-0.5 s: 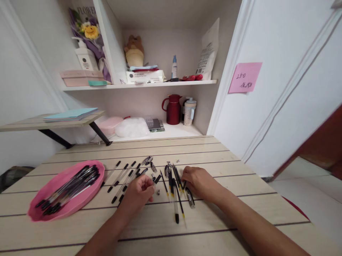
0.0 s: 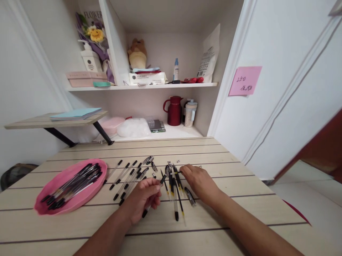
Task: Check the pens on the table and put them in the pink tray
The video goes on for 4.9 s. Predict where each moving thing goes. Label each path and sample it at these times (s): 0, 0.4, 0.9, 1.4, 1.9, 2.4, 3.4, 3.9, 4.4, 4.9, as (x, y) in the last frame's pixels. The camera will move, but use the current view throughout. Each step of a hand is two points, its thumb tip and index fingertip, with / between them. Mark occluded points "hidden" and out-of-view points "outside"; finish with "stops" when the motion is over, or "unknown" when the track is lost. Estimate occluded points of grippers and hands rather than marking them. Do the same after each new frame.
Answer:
clear pen barrel with black grip: (154, 196) (157, 198) (157, 198) (159, 197) (159, 191) (160, 194) (157, 194) (156, 196) (156, 192) (158, 188)
small metal pen tip: hidden hidden hidden hidden hidden hidden (171, 161) (167, 166) (164, 169) (163, 170)
left hand: (160, 187)/(159, 187) (163, 192)/(163, 189) (165, 193)/(164, 192) (164, 192)/(162, 188) (163, 190)/(161, 186) (165, 188)/(164, 187) (160, 185)/(163, 187) (162, 187)/(163, 188) (163, 186)/(162, 184) (163, 184)/(161, 182)
right hand: (188, 175)/(183, 175) (188, 172)/(182, 170) (188, 174)/(181, 171) (192, 168)/(188, 163) (187, 183)/(189, 184) (193, 180)/(188, 181) (173, 161)/(171, 155) (169, 169)/(171, 160) (164, 171)/(164, 172) (165, 169)/(164, 168)

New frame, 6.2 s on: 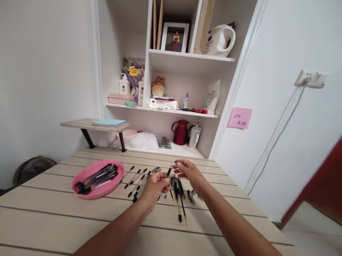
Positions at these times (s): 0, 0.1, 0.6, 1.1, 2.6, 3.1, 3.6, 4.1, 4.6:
clear pen barrel with black grip: (164, 183) (163, 180) (162, 179) (163, 183) (165, 181) (152, 167) (101, 177) hidden hidden
clear and black pen cap: hidden hidden hidden (175, 176) (170, 168) (158, 158) (109, 168) hidden hidden
left hand: (170, 180)/(167, 178) (169, 177)/(165, 174) (165, 174)/(167, 175) (166, 177)/(168, 178) (167, 183)/(171, 183) (155, 166)/(157, 165) (106, 175)/(106, 178) (138, 179)/(141, 176) (152, 185)/(152, 186)
right hand: (177, 164)/(175, 165) (179, 167)/(179, 170) (172, 178)/(174, 174) (174, 174)/(175, 175) (169, 169)/(168, 171) (174, 169)/(173, 172) (185, 182)/(184, 184) (184, 182)/(184, 184) (175, 183)/(173, 186)

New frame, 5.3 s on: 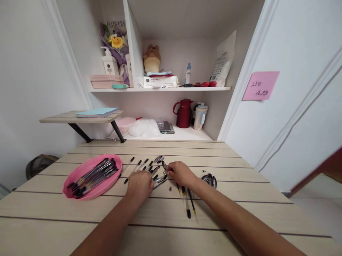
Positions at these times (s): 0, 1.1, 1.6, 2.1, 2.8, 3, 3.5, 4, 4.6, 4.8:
clear pen barrel with black grip: (143, 181) (141, 174) (151, 176) (153, 179) (154, 184) stops
black ink refill: hidden (168, 175) (175, 155) (182, 150) (178, 157) (176, 160) hidden hidden hidden hidden
small metal pen tip: (170, 189) (170, 189) (170, 189) (170, 189) (170, 189) (170, 189) (170, 189) (169, 179) (167, 166) (167, 165)
left hand: (151, 181)/(150, 184) (147, 165)/(148, 164) (155, 172)/(156, 171) (158, 180)/(157, 176) (160, 184)/(158, 178) (161, 184)/(159, 178) (159, 181)/(159, 177) (161, 183)/(160, 179) (162, 181)/(161, 178) (161, 180)/(160, 177)
right hand: (170, 173)/(168, 175) (168, 180)/(164, 178) (182, 161)/(172, 151) (182, 148)/(177, 151) (177, 153)/(174, 159) (174, 158)/(171, 164) (175, 186)/(172, 186) (175, 188)/(169, 187) (169, 166)/(168, 163) (169, 166)/(168, 164)

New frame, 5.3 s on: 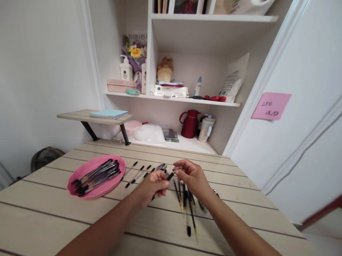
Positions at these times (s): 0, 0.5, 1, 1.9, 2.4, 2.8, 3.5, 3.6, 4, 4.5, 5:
clear pen barrel with black grip: (163, 184) (170, 175) (169, 179) (170, 180) (170, 180) (170, 178) (171, 177) (171, 178) (169, 179) (168, 178) (173, 178)
small metal pen tip: (175, 171) (181, 163) (179, 166) (178, 166) (178, 168) (177, 166) (178, 164) (179, 165) (176, 163) (173, 162) (180, 165)
clear and black pen cap: hidden hidden hidden hidden hidden hidden hidden hidden (201, 200) (202, 200) (196, 167)
left hand: (169, 183)/(166, 180) (177, 173)/(176, 172) (176, 177)/(173, 176) (177, 177)/(173, 177) (176, 178)/(173, 176) (177, 177)/(173, 176) (176, 176)/(173, 176) (177, 177)/(173, 177) (175, 174)/(173, 175) (172, 172)/(174, 173) (177, 175)/(178, 175)
right hand: (175, 172)/(174, 166) (182, 162)/(182, 154) (178, 163)/(181, 168) (179, 164)/(177, 164) (179, 166)/(179, 166) (178, 166)/(176, 165) (182, 163)/(178, 161) (182, 165)/(179, 164) (185, 162)/(184, 163) (205, 195)/(206, 198) (193, 169)/(194, 172)

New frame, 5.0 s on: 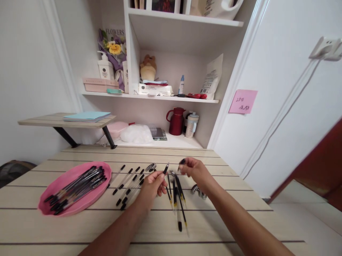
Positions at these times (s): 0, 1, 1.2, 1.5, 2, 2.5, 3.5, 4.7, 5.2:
clear pen barrel with black grip: (161, 178) (160, 179) (159, 177) (156, 174) (91, 172) hidden hidden hidden hidden
clear pen barrel with black grip: hidden hidden hidden hidden hidden hidden (126, 186) (147, 173) (150, 179)
clear and black pen cap: (182, 164) (166, 164) (165, 164) (164, 165) (103, 164) hidden hidden hidden hidden
left hand: (165, 175)/(167, 175) (164, 178)/(166, 179) (162, 178)/(165, 174) (162, 172)/(164, 171) (96, 171)/(97, 169) (129, 186)/(132, 183) (134, 179)/(134, 182) (148, 175)/(147, 175) (152, 180)/(154, 174)
right hand: (180, 167)/(182, 169) (164, 167)/(167, 170) (164, 166)/(166, 169) (166, 164)/(166, 162) (173, 157)/(172, 159) (174, 158)/(173, 159) (168, 172)/(168, 175) (168, 179)/(167, 181) (166, 187)/(169, 187)

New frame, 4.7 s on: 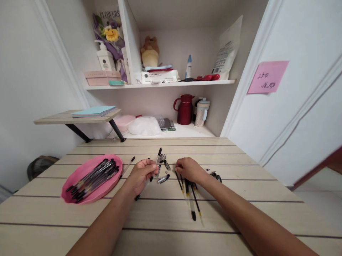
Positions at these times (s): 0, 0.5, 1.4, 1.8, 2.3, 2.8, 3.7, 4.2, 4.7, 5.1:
clear pen barrel with black grip: (156, 164) (159, 170) (164, 175) (164, 175) (165, 174) (159, 171) (154, 167) (157, 164) (159, 162) (161, 160)
black ink refill: (180, 182) (179, 181) (184, 146) (183, 147) (175, 156) hidden hidden hidden hidden hidden
small metal pen tip: hidden hidden hidden hidden hidden hidden (165, 158) (166, 148) (170, 145) (176, 140)
left hand: (157, 166)/(156, 166) (162, 171)/(163, 165) (165, 176)/(169, 173) (166, 177)/(169, 173) (166, 176)/(170, 172) (161, 172)/(165, 168) (156, 165)/(159, 164) (159, 165)/(160, 163) (161, 162)/(162, 160) (164, 159)/(165, 157)
right hand: (178, 170)/(177, 171) (176, 177)/(179, 177) (188, 142)/(187, 141) (187, 143)/(185, 142) (175, 155)/(174, 154) (178, 151)/(176, 151) (166, 159)/(166, 162) (167, 147)/(167, 147) (172, 145)/(170, 145) (177, 142)/(174, 141)

